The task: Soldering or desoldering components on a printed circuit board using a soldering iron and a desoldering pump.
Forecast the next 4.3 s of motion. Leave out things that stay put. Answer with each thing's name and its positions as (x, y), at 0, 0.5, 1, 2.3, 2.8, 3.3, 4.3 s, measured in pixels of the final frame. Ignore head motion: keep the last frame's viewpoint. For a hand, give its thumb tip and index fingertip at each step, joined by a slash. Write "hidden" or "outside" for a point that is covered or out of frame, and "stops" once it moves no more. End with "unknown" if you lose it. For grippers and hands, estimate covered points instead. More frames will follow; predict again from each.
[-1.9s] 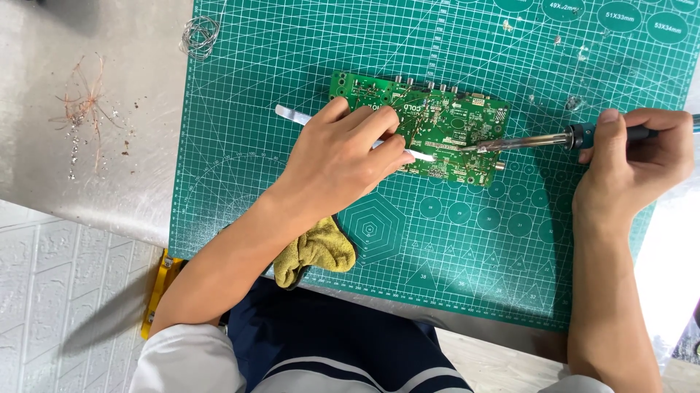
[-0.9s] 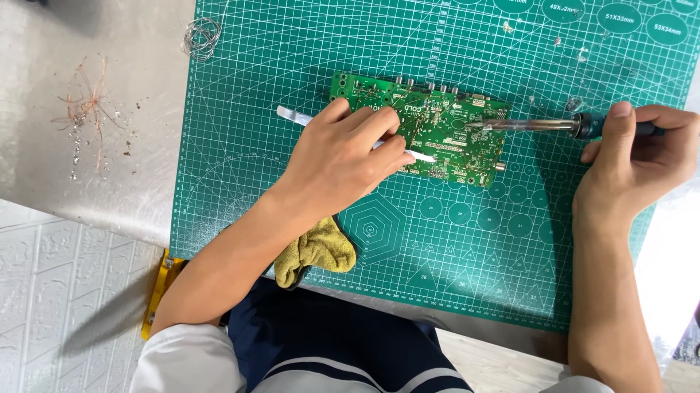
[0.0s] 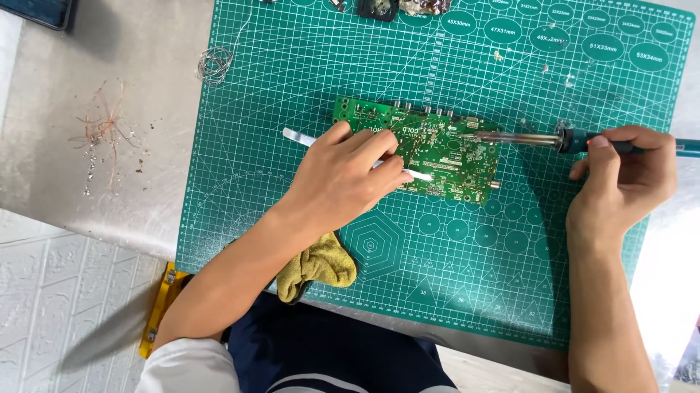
teal-handled soldering iron: (576, 141) (574, 146) (575, 146) (557, 152) stops
left hand: (409, 174)/(387, 168) (409, 174)/(388, 168) (410, 171)/(385, 166) (397, 153)/(386, 172) (382, 143)/(380, 162) (395, 148)/(382, 169) (400, 160)/(380, 163)
right hand: (601, 137)/(611, 143) (598, 138)/(606, 143) (600, 138)/(606, 142) (578, 135)/(587, 146) (575, 135)/(588, 145) (575, 133)/(586, 145) (573, 136)/(582, 147)

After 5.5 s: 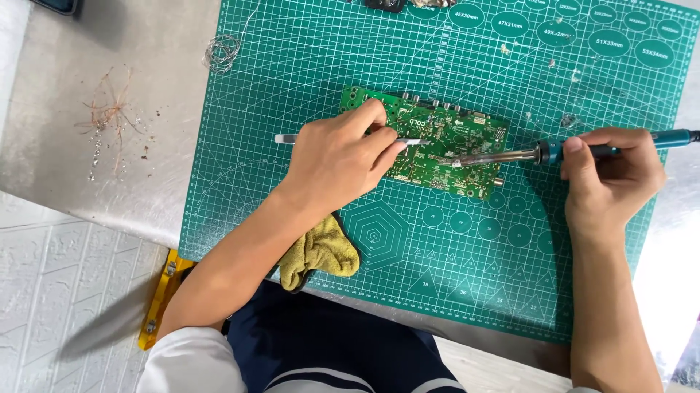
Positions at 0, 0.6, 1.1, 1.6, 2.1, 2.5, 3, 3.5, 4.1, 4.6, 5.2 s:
teal-handled soldering iron: (557, 152) (554, 150) (555, 149) (555, 148) (554, 150) (557, 151) (568, 146) (563, 144) (582, 135) (568, 131) (581, 135)
metal tweezers: (360, 141) (363, 149) (363, 148) (362, 147) (361, 146) (358, 138) (344, 151) (343, 151) (404, 221) (393, 238) (393, 238)
green circuit board with connectors: (421, 143) (421, 143) (421, 143) (421, 143) (421, 143) (421, 139) (421, 134) (418, 127) (419, 133) stops
left hand: (406, 142)/(386, 145) (411, 152)/(390, 152) (410, 151)/(392, 147) (411, 150)/(392, 144) (411, 148)/(392, 143) (410, 137)/(391, 131) (401, 168)/(377, 159) (388, 164)/(371, 161) (426, 239)/(417, 240) (108, 50)/(92, 13) (27, 40)/outside
right hand: (575, 133)/(585, 143) (572, 132)/(582, 141) (573, 131)/(583, 141) (571, 133)/(584, 141) (571, 135)/(587, 145) (575, 140)/(591, 150) (591, 131)/(602, 144) (584, 129)/(597, 141) (611, 125)/(618, 137) (573, 130)/(569, 135) (606, 132)/(598, 136)

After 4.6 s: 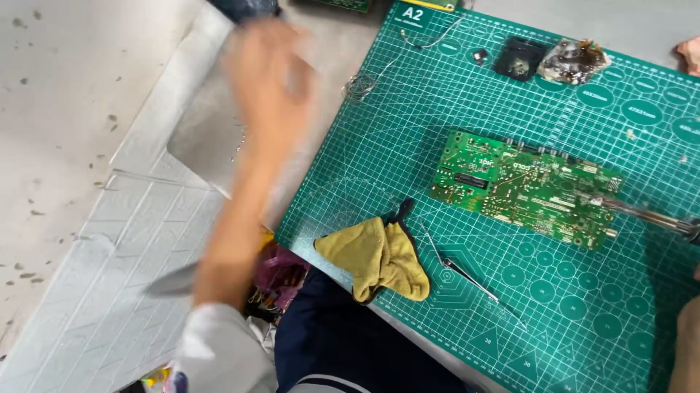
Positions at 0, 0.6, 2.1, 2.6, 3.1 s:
teal-handled soldering iron: (691, 229) outside outside outside outside
left hand: (302, 74)/(305, 48) (237, 54)/outside outside (690, 379)/(676, 363) outside
right hand: (699, 230)/(692, 234) outside outside outside outside

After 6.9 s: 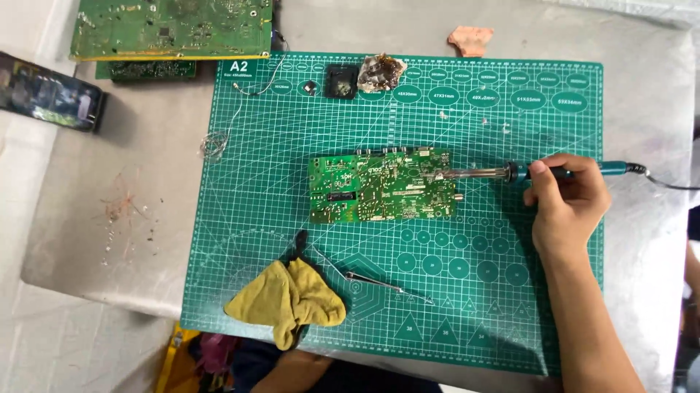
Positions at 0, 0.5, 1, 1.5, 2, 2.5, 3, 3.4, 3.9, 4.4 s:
metal tweezers: (375, 282) (375, 282) (375, 282) (375, 282) (374, 283) (345, 227) (320, 168) (329, 186) (330, 180) (317, 181)
right hand: (537, 160)/(545, 165) (545, 161)/(552, 167) (537, 159)/(547, 166) (541, 161)/(551, 168) (542, 164)/(551, 171) (541, 164)/(549, 171) (537, 165)/(546, 172) (537, 166)/(546, 174) (535, 166)/(544, 171) (527, 171)/(539, 175)

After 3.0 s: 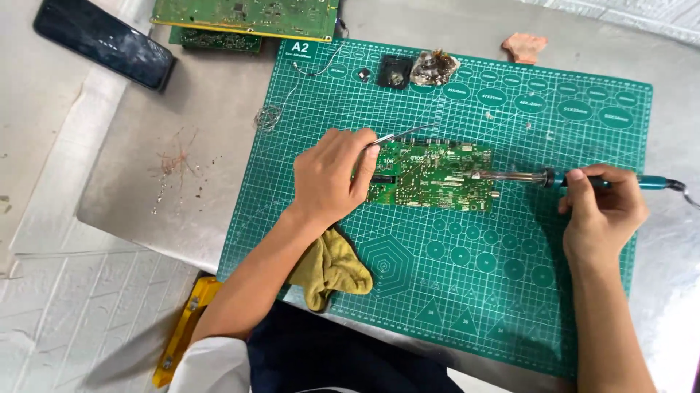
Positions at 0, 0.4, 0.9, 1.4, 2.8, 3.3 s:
metal tweezers: (374, 143) (379, 161) (380, 156) (367, 157) stops
left hand: (375, 150)/(377, 143) (395, 163)/(388, 157) (396, 165)/(385, 154) (391, 162)/(376, 157) stops
right hand: (577, 171)/(585, 179) (577, 171)/(584, 179) (575, 170)/(583, 176) (566, 174)/(578, 179) (562, 179)/(574, 187) (564, 181)/(576, 192)

